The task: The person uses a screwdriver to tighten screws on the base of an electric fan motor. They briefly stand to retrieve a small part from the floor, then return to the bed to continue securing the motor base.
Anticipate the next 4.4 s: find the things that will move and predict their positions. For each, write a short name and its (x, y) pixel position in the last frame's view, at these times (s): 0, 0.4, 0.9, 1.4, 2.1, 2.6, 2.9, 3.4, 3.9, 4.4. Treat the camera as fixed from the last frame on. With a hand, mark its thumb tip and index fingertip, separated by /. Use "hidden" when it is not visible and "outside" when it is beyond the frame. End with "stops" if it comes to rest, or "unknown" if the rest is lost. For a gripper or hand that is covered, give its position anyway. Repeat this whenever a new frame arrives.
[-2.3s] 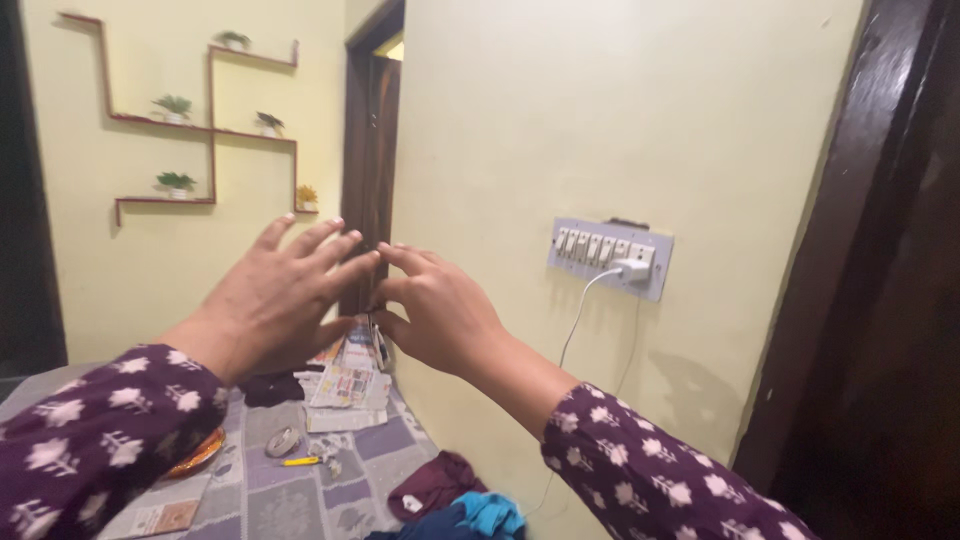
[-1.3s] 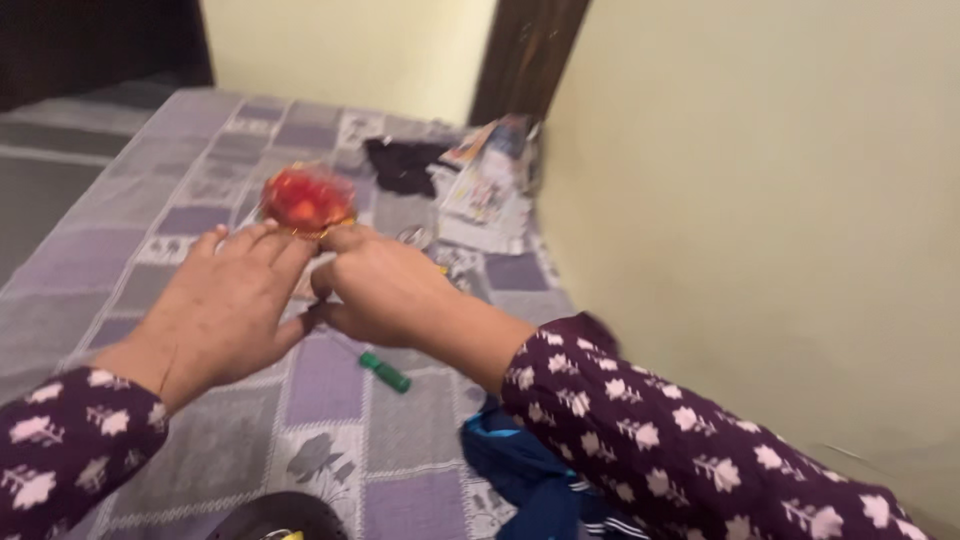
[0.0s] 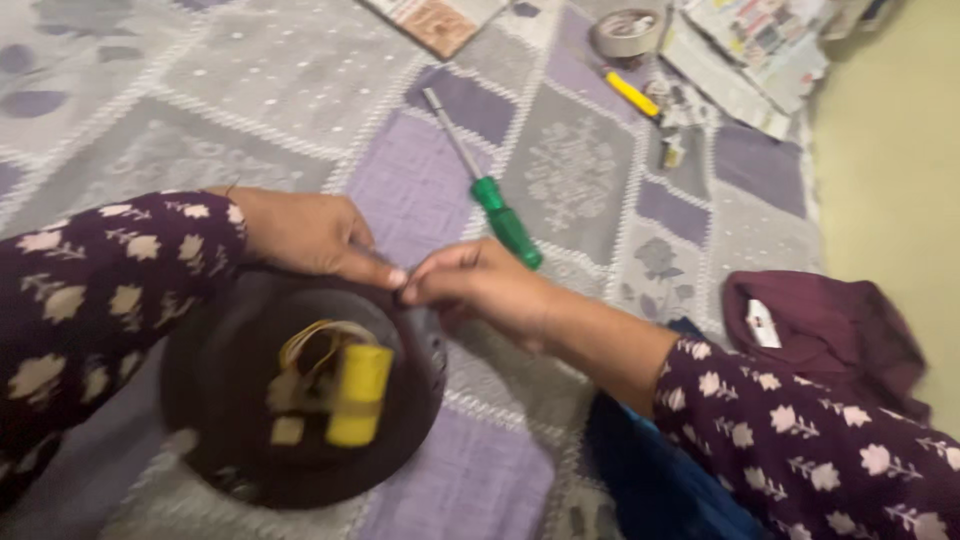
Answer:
dark brown fan motor with yellow capacitor: (305, 382) (456, 316) (487, 335) (481, 368) (486, 416) (506, 413) (504, 431) (499, 410) (483, 407) (489, 401)
left hand: (400, 284)/(353, 288) (469, 209)/(440, 249) (475, 223)/(455, 263) (390, 284)/(374, 300) (376, 326)/(355, 326) (392, 326)/(365, 330) (415, 328)/(399, 325) (413, 321)/(406, 325) (431, 284)/(425, 285) (421, 299)/(410, 292)
right hand: (416, 295)/(409, 300) (491, 219)/(491, 232) (497, 234)/(497, 234) (460, 246)/(465, 231) (460, 282)/(447, 272) (482, 271)/(469, 265) (525, 292)/(511, 271) (549, 277)/(532, 259) (521, 288)/(509, 271) (492, 288)/(508, 270)

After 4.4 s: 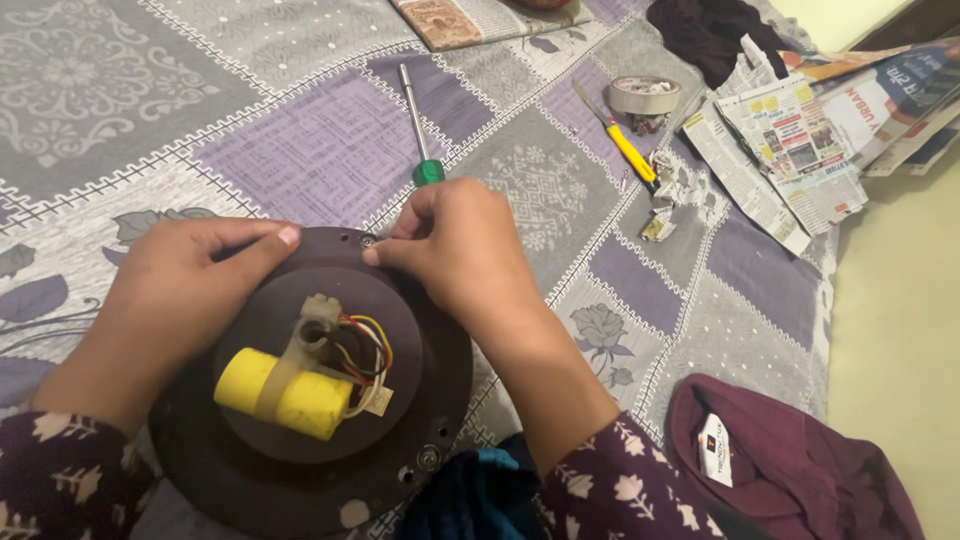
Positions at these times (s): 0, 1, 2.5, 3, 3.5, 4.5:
dark brown fan motor with yellow capacitor: (310, 378) (308, 381) (328, 383) (328, 383) (328, 383) (303, 411)
small black screwdriver: hidden hidden hidden hidden outside (584, 203)
small metal screw: (397, 253) (381, 244) hidden (343, 263) (343, 263) hidden
left hand: (292, 243)/(294, 241) (283, 243)/(291, 242) outside outside outside (424, 305)/(429, 289)
right hand: (379, 258)/(407, 246) (372, 257)/(376, 223) (203, 225)/(215, 174) outside outside (589, 174)/(605, 122)

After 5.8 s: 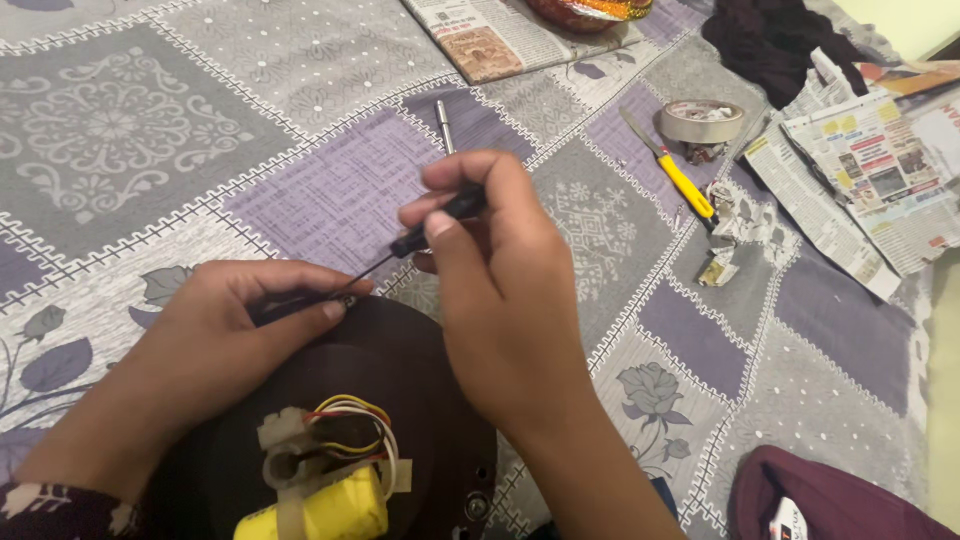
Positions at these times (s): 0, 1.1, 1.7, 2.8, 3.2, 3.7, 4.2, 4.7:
small black screwdriver: (413, 243) (450, 226) (422, 228) (395, 185) (395, 199) (367, 203) (359, 214) (317, 189)
left hand: (341, 314)/(360, 295) (352, 309)/(360, 292) (349, 309)/(357, 291) (349, 300)/(357, 292) (349, 307)/(358, 284) (353, 306)/(365, 288) (358, 303)/(369, 285) (347, 301)/(357, 296)
right hand: (438, 220)/(430, 186) (484, 196)/(476, 161) (443, 205)/(430, 160) (360, 199)/(376, 82) (350, 184)/(387, 155) (332, 192)/(351, 150) (365, 195)/(342, 141) (334, 199)/(313, 126)

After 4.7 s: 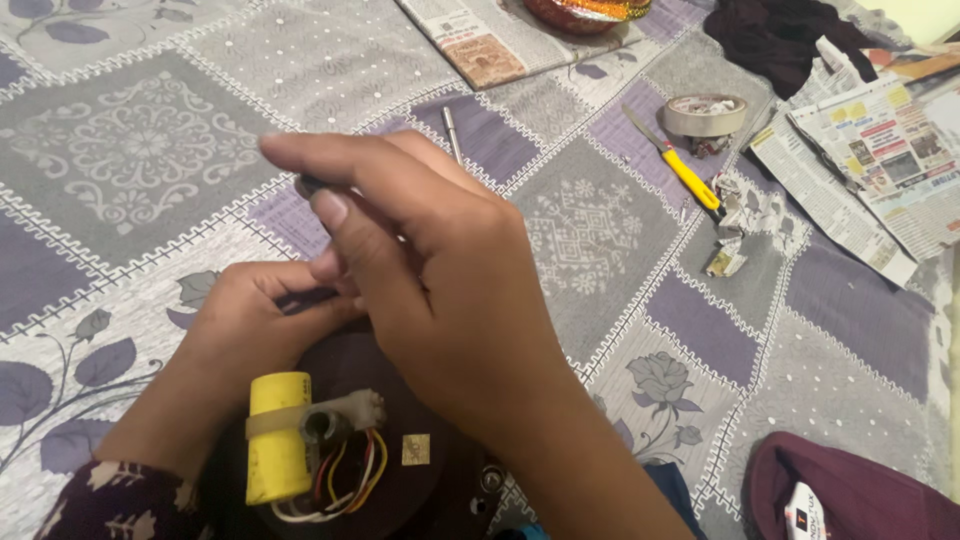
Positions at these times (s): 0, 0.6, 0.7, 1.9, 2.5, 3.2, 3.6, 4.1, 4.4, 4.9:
small black screwdriver: (315, 198) (324, 208) (309, 238) (374, 240) (362, 212) (369, 225) (345, 209) (373, 223) (389, 219) (346, 213)
left hand: (357, 306)/(368, 302) (367, 304)/(363, 297) (367, 305)/(369, 270) (370, 313)/(379, 291) (373, 314)/(375, 291) (368, 310)/(379, 298) (358, 316)/(372, 291) (358, 313)/(378, 285) (359, 313)/(383, 294) (356, 309)/(368, 289)
right hand: (331, 207)/(309, 139) (315, 233)/(289, 181) (282, 251)/(286, 212) (356, 217)/(337, 181) (344, 221)/(353, 181) (320, 217)/(369, 186) (326, 218)/(342, 188) (376, 205)/(338, 180) (339, 206)/(371, 180) (312, 228)/(328, 193)

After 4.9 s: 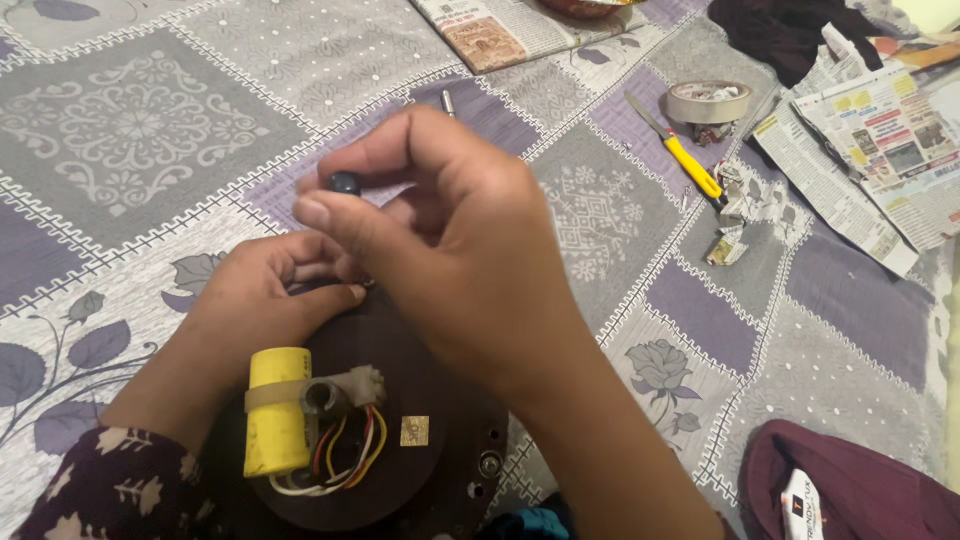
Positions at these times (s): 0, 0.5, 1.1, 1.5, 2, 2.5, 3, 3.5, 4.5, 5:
small black screwdriver: (348, 195) (319, 202) (355, 182) (392, 219) (380, 184) (368, 212) (376, 204) (377, 214) (400, 215) (386, 219)
left hand: (357, 297)/(368, 277) (364, 301)/(374, 279) (380, 296)/(387, 286) (375, 293)/(392, 281) (374, 294)/(384, 281) (378, 296)/(376, 276) (381, 291)/(382, 279) (385, 288)/(382, 280) stops
right hand: (313, 209)/(328, 174) (322, 208)/(289, 162) (349, 206)/(306, 133) (371, 204)/(392, 181) (361, 201)/(337, 115) (342, 192)/(365, 157) (372, 175)/(349, 131) (338, 190)/(354, 146) (362, 178)/(444, 207) (387, 196)/(358, 134)

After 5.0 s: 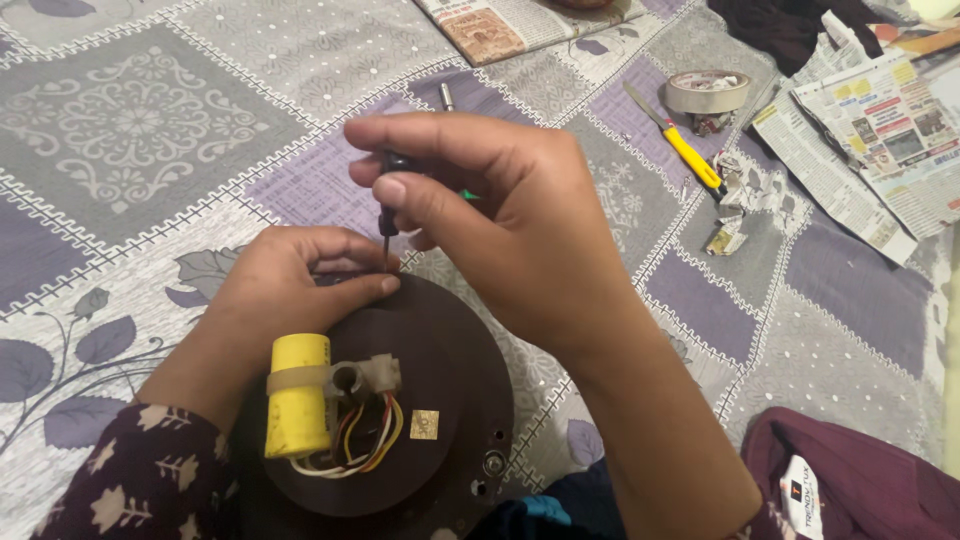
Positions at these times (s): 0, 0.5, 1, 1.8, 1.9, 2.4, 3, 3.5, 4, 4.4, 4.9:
small black screwdriver: (389, 213) (401, 211) (396, 211) (389, 193) (393, 196) (390, 195) (401, 194) (394, 199) (393, 199) (375, 206) (380, 202)
right hand: (390, 189)/(361, 128) (361, 170)/(403, 156) (383, 166)/(348, 122) (389, 148)/(371, 109) (388, 155)/(371, 118) (381, 149)/(373, 123) (402, 133)/(401, 120) (389, 145)/(387, 133) (380, 142)/(379, 131) (355, 158)/(351, 132) (360, 148)/(362, 135)

